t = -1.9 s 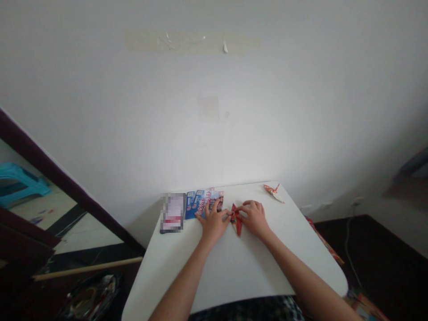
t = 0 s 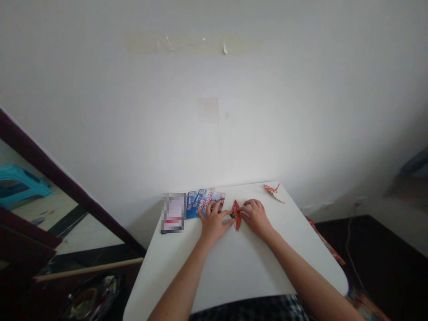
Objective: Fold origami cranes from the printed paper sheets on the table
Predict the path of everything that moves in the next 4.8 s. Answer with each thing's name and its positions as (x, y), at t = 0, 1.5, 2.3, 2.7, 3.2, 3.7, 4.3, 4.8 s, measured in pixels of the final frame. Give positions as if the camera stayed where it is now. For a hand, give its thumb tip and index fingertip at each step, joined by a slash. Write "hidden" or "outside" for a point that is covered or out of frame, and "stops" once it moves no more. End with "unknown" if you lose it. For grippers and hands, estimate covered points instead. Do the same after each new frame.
right hand: (241, 214)/(238, 211) (243, 216)/(241, 214) (244, 215)/(242, 216) (245, 212)/(242, 209) (244, 208)/(241, 201) (244, 209)/(241, 199) (240, 211)/(237, 204) (238, 212)/(241, 198)

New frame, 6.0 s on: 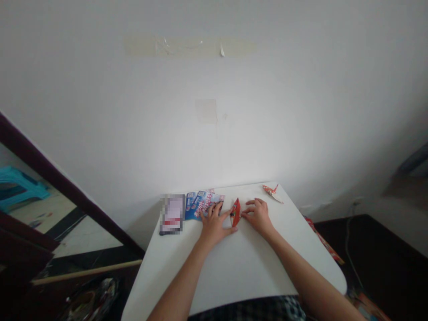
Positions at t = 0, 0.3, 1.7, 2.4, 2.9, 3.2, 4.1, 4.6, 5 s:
left hand: (237, 230)/(232, 210) (236, 230)/(232, 209) (237, 226)/(231, 209) (231, 217)/(232, 211) (234, 218)/(233, 210) stops

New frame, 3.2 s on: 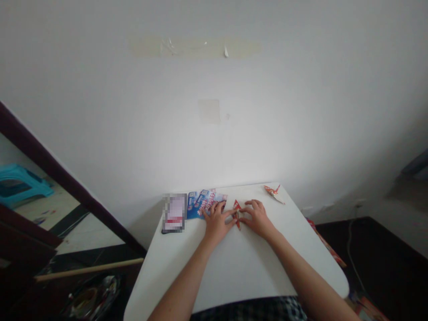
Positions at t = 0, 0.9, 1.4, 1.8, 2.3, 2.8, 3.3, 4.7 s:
right hand: (241, 219)/(239, 211) (241, 219)/(238, 211) (244, 211)/(243, 213) (246, 218)/(243, 218) (245, 223)/(244, 220) (243, 225)/(242, 222) (243, 221)/(242, 222) (244, 213)/(242, 213)

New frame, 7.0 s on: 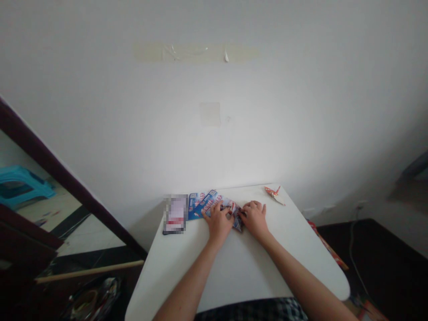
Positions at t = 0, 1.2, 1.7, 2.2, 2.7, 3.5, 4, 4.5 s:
left hand: (231, 216)/(231, 212) (231, 217)/(232, 209) (233, 216)/(232, 212) (232, 216)/(233, 212) (231, 217)/(233, 210) (231, 217)/(231, 213) (230, 218)/(232, 214) (239, 229)/(232, 212)

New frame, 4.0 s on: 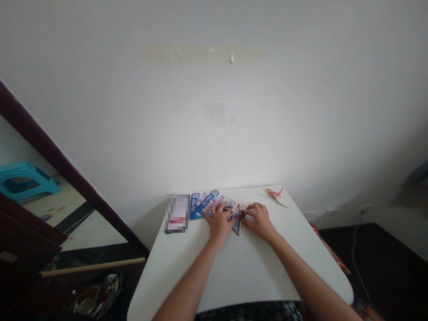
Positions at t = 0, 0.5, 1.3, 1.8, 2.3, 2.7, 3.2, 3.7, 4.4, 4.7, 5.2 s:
left hand: (232, 218)/(234, 214) (240, 230)/(234, 212) (240, 233)/(232, 211) (240, 233)/(232, 211) (240, 234)/(232, 211) (240, 234)/(233, 211) (237, 219)/(235, 213) (234, 217)/(233, 215) (234, 217)/(234, 217) (235, 218)/(234, 216) (233, 214)/(234, 217)

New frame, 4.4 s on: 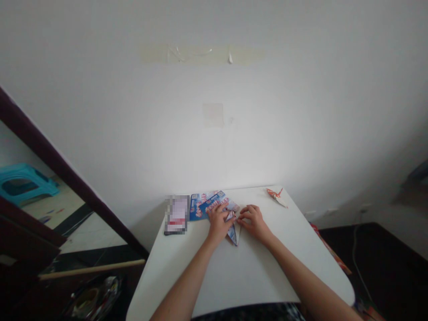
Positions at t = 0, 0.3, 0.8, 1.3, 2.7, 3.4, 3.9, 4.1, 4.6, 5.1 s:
left hand: (233, 218)/(233, 218) (235, 219)/(234, 217) (233, 215)/(233, 217) (232, 214)/(232, 215) (229, 212)/(230, 212) (232, 214)/(232, 214) (229, 212)/(230, 213) (229, 211)/(230, 213) (227, 209)/(230, 209) (228, 219)/(230, 212)
right hand: (238, 221)/(238, 221) (238, 220)/(237, 222) (238, 220)/(237, 222) (238, 222)/(237, 223) (238, 221)/(237, 223) (238, 222)/(238, 223) (238, 222)/(238, 223) (238, 223)/(237, 224) (238, 222)/(237, 223) (246, 214)/(244, 215)

